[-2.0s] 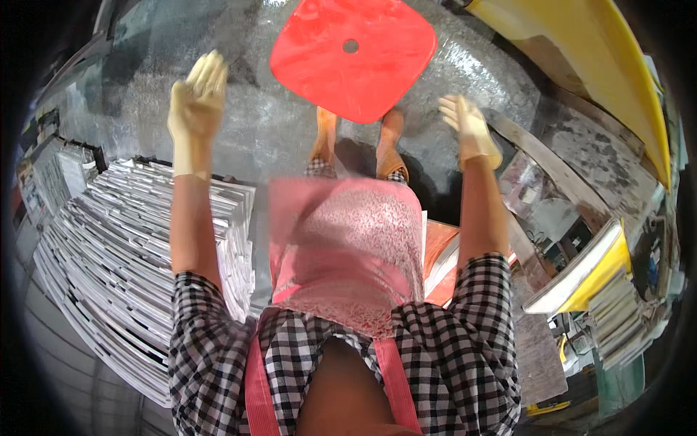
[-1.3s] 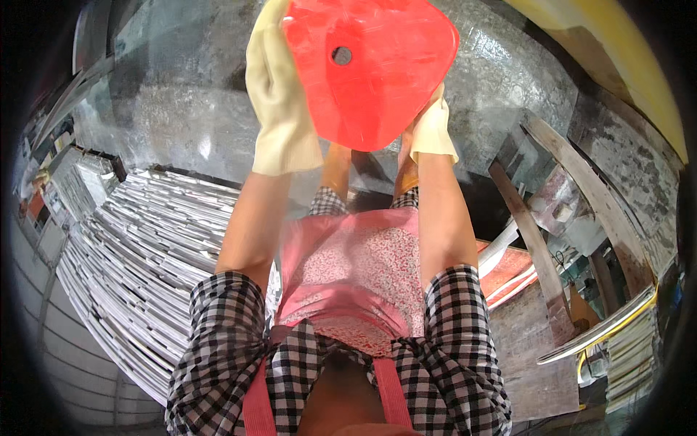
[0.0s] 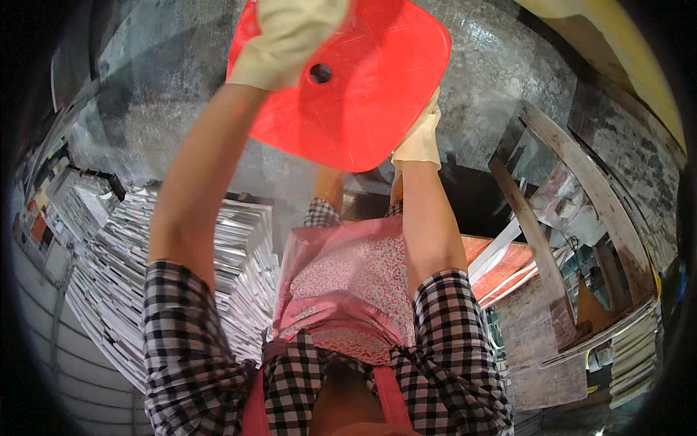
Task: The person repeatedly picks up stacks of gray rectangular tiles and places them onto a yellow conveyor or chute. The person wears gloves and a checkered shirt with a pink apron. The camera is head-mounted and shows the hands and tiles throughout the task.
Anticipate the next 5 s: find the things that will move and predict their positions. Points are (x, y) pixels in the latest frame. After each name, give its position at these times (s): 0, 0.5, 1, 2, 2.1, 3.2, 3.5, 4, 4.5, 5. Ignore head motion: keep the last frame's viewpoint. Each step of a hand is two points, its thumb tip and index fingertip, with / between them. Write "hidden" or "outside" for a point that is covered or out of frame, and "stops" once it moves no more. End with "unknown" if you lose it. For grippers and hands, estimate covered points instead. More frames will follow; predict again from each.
red plastic stool: (338, 78) (333, 72) (315, 72) (357, 62) (357, 62) (356, 71) (343, 71) (343, 79) (326, 73) (361, 17)
left hand: outside (179, 3)/outside (421, 51)/(444, 5) (200, 111)/(174, 90) (185, 116)/(159, 97) (276, 53)/(281, 20) (206, 55)/(201, 23) outside (217, 95)/(238, 90) (241, 46)/(260, 50)
right hand: (437, 85)/(410, 74) (438, 82)/(407, 68) (430, 80)/(408, 67) (412, 76)/(408, 62) (413, 76)/(409, 62) (427, 77)/(407, 64) (427, 78)/(406, 65) (433, 80)/(401, 68) (429, 79)/(408, 74) (484, 50)/(468, 44)

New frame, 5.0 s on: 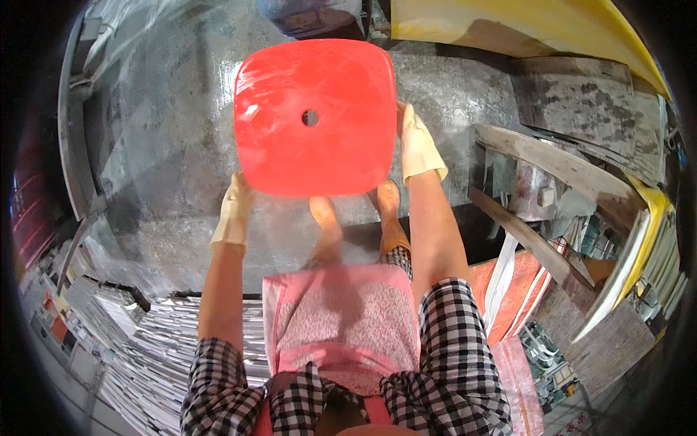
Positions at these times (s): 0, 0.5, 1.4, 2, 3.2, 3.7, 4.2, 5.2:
red plastic stool: (314, 118) (320, 104) (320, 104) hidden hidden hidden hidden hidden
left hand: (228, 169)/(244, 168) (207, 245)/(209, 244) unknown
right hand: (412, 108)/(401, 107) (474, 322)/(467, 319) (665, 274)/(652, 266) unknown

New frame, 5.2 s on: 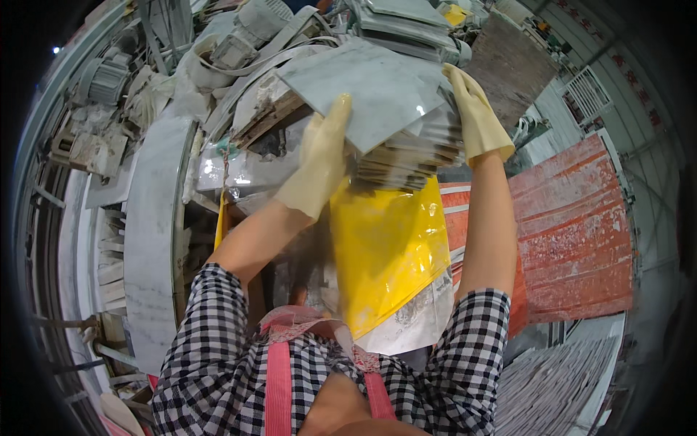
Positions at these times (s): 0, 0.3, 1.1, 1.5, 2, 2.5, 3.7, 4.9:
gray marble tile: (365, 89) (364, 99) (268, 91) (245, 112) (215, 126) (260, 104) (378, 88) (378, 88)
gray marble tile: hidden hidden (383, 84) (383, 84) (383, 84) (383, 84) hidden (446, 112)
left hand: (342, 95)/(343, 104) (346, 119)/(353, 132) (292, 99)/(308, 98) (247, 111)/(277, 106) (218, 124)/(238, 122) (250, 139)/(288, 131) (364, 98)/(367, 143) (344, 83)/(347, 76)
right hand: (456, 72)/(449, 66) (448, 75)/(436, 60) (441, 83)/(440, 77) (443, 84)/(439, 78) (441, 84)/(438, 78) (446, 86)/(443, 81) (435, 89)/(438, 84) (472, 123)/(470, 113)

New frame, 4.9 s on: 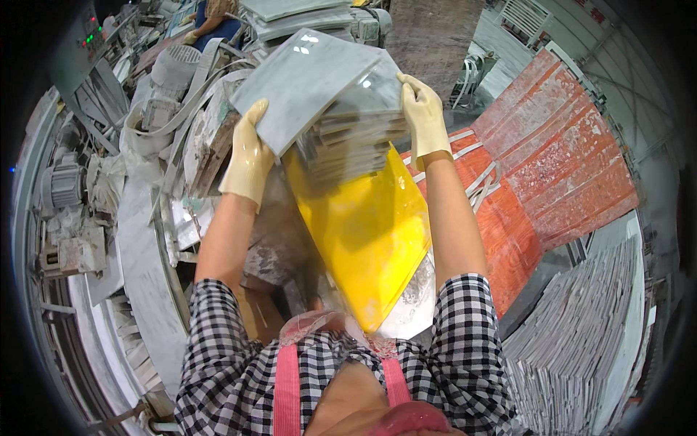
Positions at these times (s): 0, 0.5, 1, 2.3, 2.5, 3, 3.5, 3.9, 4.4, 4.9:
gray marble tile: (305, 87) (320, 101) (347, 82) (355, 82) (353, 79) (354, 74) (340, 82) stops
gray marble tile: hidden hidden hidden hidden hidden hidden hidden hidden (224, 428) outside
left hand: (264, 100)/(266, 91) (269, 101)/(274, 89) (299, 66)/(302, 74) (311, 75)/(300, 74) (310, 71)/(299, 69) (329, 83)/(298, 67) (322, 86)/(298, 66) (214, 248)/(209, 232) (218, 435)/outside outside
right hand: (407, 85)/(401, 76) (407, 85)/(401, 77) (410, 82)/(404, 78) (417, 78)/(407, 74) (420, 79)/(407, 79) (418, 63)/(417, 71) (458, 24)/(456, 12) (421, 168)/(401, 145) (337, 283)/(328, 278) (295, 293)/(291, 295)

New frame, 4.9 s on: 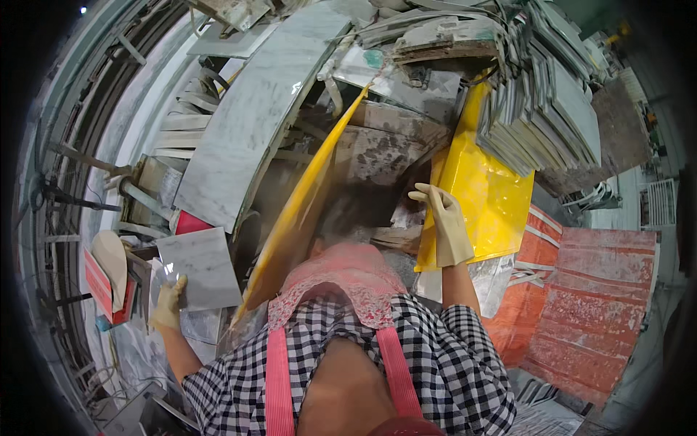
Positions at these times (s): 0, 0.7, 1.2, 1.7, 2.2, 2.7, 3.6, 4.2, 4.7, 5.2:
gray marble tile: (198, 269) (233, 89) (580, 91) (568, 108) (566, 107) (568, 101) stops
gray marble tile: hidden hidden hidden hidden hidden hidden (213, 188) (205, 202) (173, 156) (542, 55)
left hand: (181, 279)/(172, 280) (162, 114)/(179, 102) (576, 59)/(566, 59) (556, 76)/(529, 74) (555, 81)/(540, 56) (551, 62)/(540, 36) (192, 189)/(175, 180) (187, 196)/(175, 186) (149, 143)/(152, 145) (545, 19)/(531, 19)
right hand: (430, 188)/(417, 188) (496, 193)/(482, 184) (532, 288)/(524, 278) (558, 275)/(553, 266) (601, 148)/(596, 140) (607, 167)/(602, 156) (476, 230)/(457, 243) (425, 196)/(406, 210) (399, 165)/(387, 182) (604, 162)/(605, 151)

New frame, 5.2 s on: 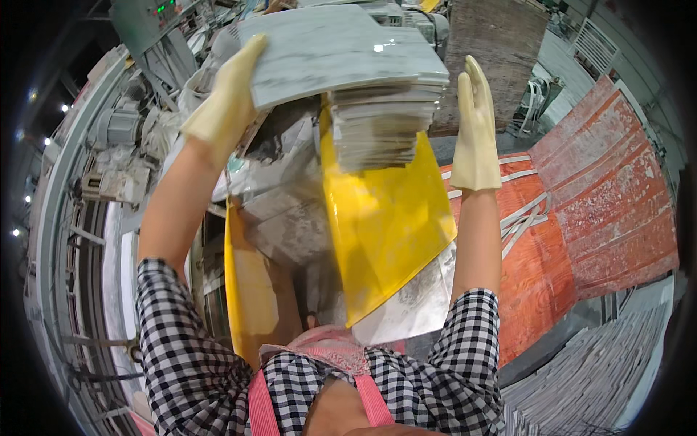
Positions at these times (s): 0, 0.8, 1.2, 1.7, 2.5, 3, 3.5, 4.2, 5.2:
gray marble tile: (316, 52) (377, 51) (404, 49) (419, 48) (419, 48) (419, 48) (419, 48) hidden hidden
gray marble tile: hidden hidden hidden hidden (198, 303) (159, 288) (333, 46) (398, 49) (399, 47)
left hand: (265, 31)/(274, 37) (340, 52)/(321, 44) (359, 47)/(357, 50) (344, 55)/(338, 49) (176, 297)/(176, 306) (139, 288)/(143, 290) (267, 32)/(278, 36) (359, 36)/(341, 47) (221, 236)/(219, 226)
right hand: (464, 80)/(464, 64) (434, 51)/(428, 50) (460, 50)/(453, 49) (474, 47)/(474, 38) (412, 242)/(413, 230) (397, 196)/(386, 192) (507, 72)/(496, 57) (449, 53)/(444, 51) (416, 167)/(408, 145)

